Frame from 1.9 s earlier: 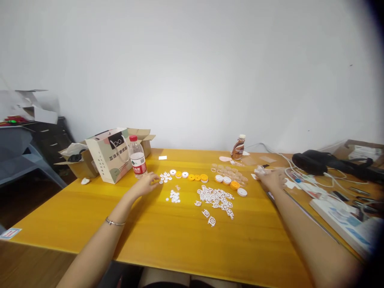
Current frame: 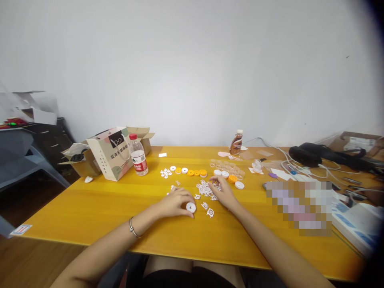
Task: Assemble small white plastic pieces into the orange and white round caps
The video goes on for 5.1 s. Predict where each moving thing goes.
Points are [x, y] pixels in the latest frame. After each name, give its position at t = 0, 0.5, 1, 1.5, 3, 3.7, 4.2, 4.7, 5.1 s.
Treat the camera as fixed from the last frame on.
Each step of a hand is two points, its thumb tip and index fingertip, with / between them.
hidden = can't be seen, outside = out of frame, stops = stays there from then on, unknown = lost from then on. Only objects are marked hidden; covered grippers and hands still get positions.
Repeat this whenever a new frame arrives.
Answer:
white round cap: [191, 207] [191, 208] [191, 208] [191, 208] [193, 210] [194, 199] [196, 194] stops
left hand: [195, 220]/[196, 206] [170, 187]/[171, 188] [174, 180]/[177, 183] [176, 181]/[176, 183] [192, 210]/[192, 209] [193, 202]/[192, 200] [169, 194]/[168, 190] [166, 192]/[166, 195] [192, 196]/[191, 197]
right hand: [210, 183]/[210, 181] [206, 188]/[206, 188] [205, 190]/[204, 192] [202, 197]/[200, 196] [194, 214]/[192, 207] [194, 203]/[191, 197] [197, 196]/[197, 190] stops

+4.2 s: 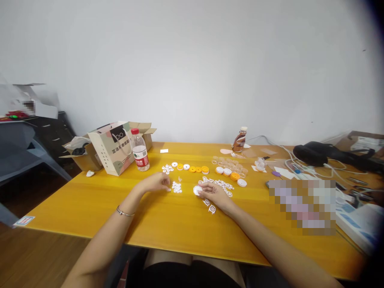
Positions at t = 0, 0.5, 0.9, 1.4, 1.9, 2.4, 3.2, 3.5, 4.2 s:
left hand: [170, 190]/[169, 186] [168, 187]/[168, 191] [194, 193]/[193, 193] [191, 191]/[196, 192] [173, 183]/[177, 183] [171, 179]/[173, 182] [190, 188]/[193, 185] [194, 190]/[195, 193] [196, 191]/[196, 189]
right hand: [199, 192]/[199, 187] [199, 194]/[198, 186] [199, 194]/[198, 187] [200, 193]/[199, 186] [201, 191]/[200, 185] [201, 192]/[200, 185] [196, 200]/[193, 192] stops

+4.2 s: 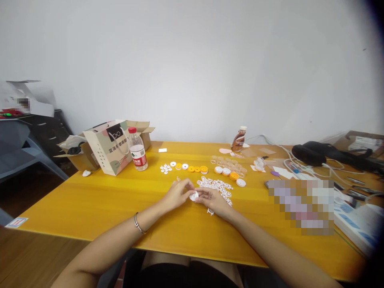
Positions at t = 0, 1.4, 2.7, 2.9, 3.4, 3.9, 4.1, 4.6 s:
white round cap: [194, 196] [221, 169] [203, 183] [203, 184] [204, 187] [203, 193] [202, 196] [195, 199]
orange round cap: hidden hidden [193, 178] [199, 182] [201, 187] [201, 193] [200, 194] [196, 195]
left hand: [195, 191]/[194, 190] [204, 178]/[208, 179] [191, 182]/[194, 173] [197, 186]/[200, 176] [196, 191]/[204, 182] [195, 194]/[207, 187] [195, 196]/[207, 188] [194, 203]/[202, 194]
right hand: [195, 200]/[192, 192] [223, 173]/[224, 165] [204, 188]/[202, 178] [202, 189]/[201, 180] [203, 193]/[200, 183] [204, 196]/[199, 189] [203, 196]/[198, 191] [206, 186]/[208, 183]

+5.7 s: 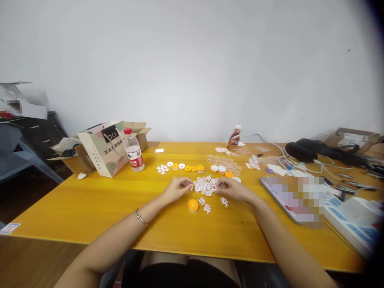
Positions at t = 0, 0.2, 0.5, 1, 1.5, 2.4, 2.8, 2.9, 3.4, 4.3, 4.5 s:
white patterned cutout piece: [194, 184] [190, 183] [192, 183] [196, 184] [196, 185] [206, 182] [206, 180] [206, 180] [198, 184] stops
white patterned cutout piece: [214, 187] [211, 180] [201, 182] [198, 184] [199, 185] hidden hidden hidden hidden hidden hidden
white patterned cutout piece: [202, 201] [202, 201] [202, 201] [202, 201] [202, 201] [202, 201] [202, 197] [201, 193] [194, 181] stops
left hand: [193, 185]/[194, 184] [191, 182]/[193, 177] [193, 185]/[194, 181] [194, 186]/[197, 181] [197, 188]/[197, 182] [202, 203]/[203, 204] [200, 200]/[201, 200] [200, 195]/[199, 195] [192, 180]/[195, 180] [193, 181]/[195, 177] [196, 186]/[198, 178]
right hand: [214, 190]/[217, 190] [212, 181]/[210, 177] [205, 180]/[207, 178] [201, 183]/[201, 181] [200, 184]/[202, 181] [208, 177]/[209, 175] [210, 175]/[210, 175] [209, 176]/[209, 175] [199, 187]/[199, 184] [200, 188]/[198, 182] [200, 189]/[198, 181]

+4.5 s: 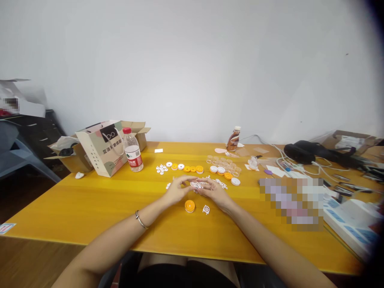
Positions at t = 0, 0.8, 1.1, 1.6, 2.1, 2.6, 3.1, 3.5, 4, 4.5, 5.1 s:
white patterned cutout piece: [197, 185] [197, 186] [197, 187] [199, 186] [197, 186] [198, 186] [200, 185] [199, 184] [197, 184] [190, 200] [190, 202]
left hand: [195, 187]/[197, 179] [193, 185]/[200, 183] [192, 188]/[203, 182] [196, 193]/[202, 182] [196, 188]/[200, 183] [197, 190]/[201, 183] [197, 189]/[200, 182] [197, 189]/[197, 185] [197, 185]/[198, 180] [189, 202]/[196, 200] [190, 206]/[192, 205]
right hand: [199, 189]/[197, 181] [199, 190]/[197, 184] [198, 189]/[198, 185] [201, 187]/[201, 183] [200, 189]/[197, 183] [199, 188]/[198, 184] [200, 187]/[201, 181] [199, 187]/[202, 185] [202, 184]/[202, 179] [191, 212]/[191, 201] [191, 210]/[192, 204]

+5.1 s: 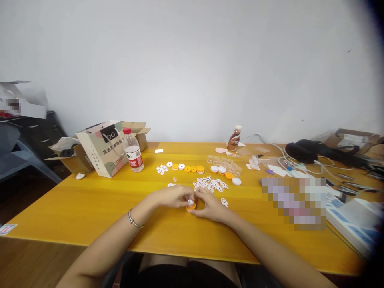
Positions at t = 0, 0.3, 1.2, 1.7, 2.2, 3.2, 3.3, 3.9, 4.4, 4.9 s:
white round cap: [191, 210] [193, 203] [198, 194] [200, 190] [200, 189] [200, 190] [200, 192] [201, 191] [201, 192] [203, 197]
orange round cap: [191, 207] [194, 200] [198, 191] [199, 188] [198, 188] [199, 188] [198, 190] [199, 190] [199, 190] [201, 196]
white patterned cutout piece: [191, 202] [195, 195] [198, 185] [196, 184] [194, 186] [193, 185] [194, 187] [194, 187] [193, 187] [196, 192]
clear plastic dome cover: hidden hidden [201, 158] [190, 178] [193, 185] [193, 185] [194, 187] [193, 186] [194, 187] [195, 192]
left hand: [191, 206]/[193, 206] [197, 186]/[199, 182] [202, 156]/[202, 153] [186, 175]/[187, 170] [193, 186]/[193, 179] [190, 186]/[194, 176] [190, 186]/[195, 183] [193, 190]/[197, 182] [194, 191]/[197, 180] [197, 195]/[195, 194]
right hand: [192, 210]/[193, 204] [194, 204]/[195, 197] [199, 192]/[197, 189] [197, 191]/[197, 185] [196, 194]/[196, 186] [196, 193]/[194, 189] [195, 194]/[194, 189] [195, 194]/[193, 189] [197, 194]/[193, 191] [197, 201]/[195, 200]

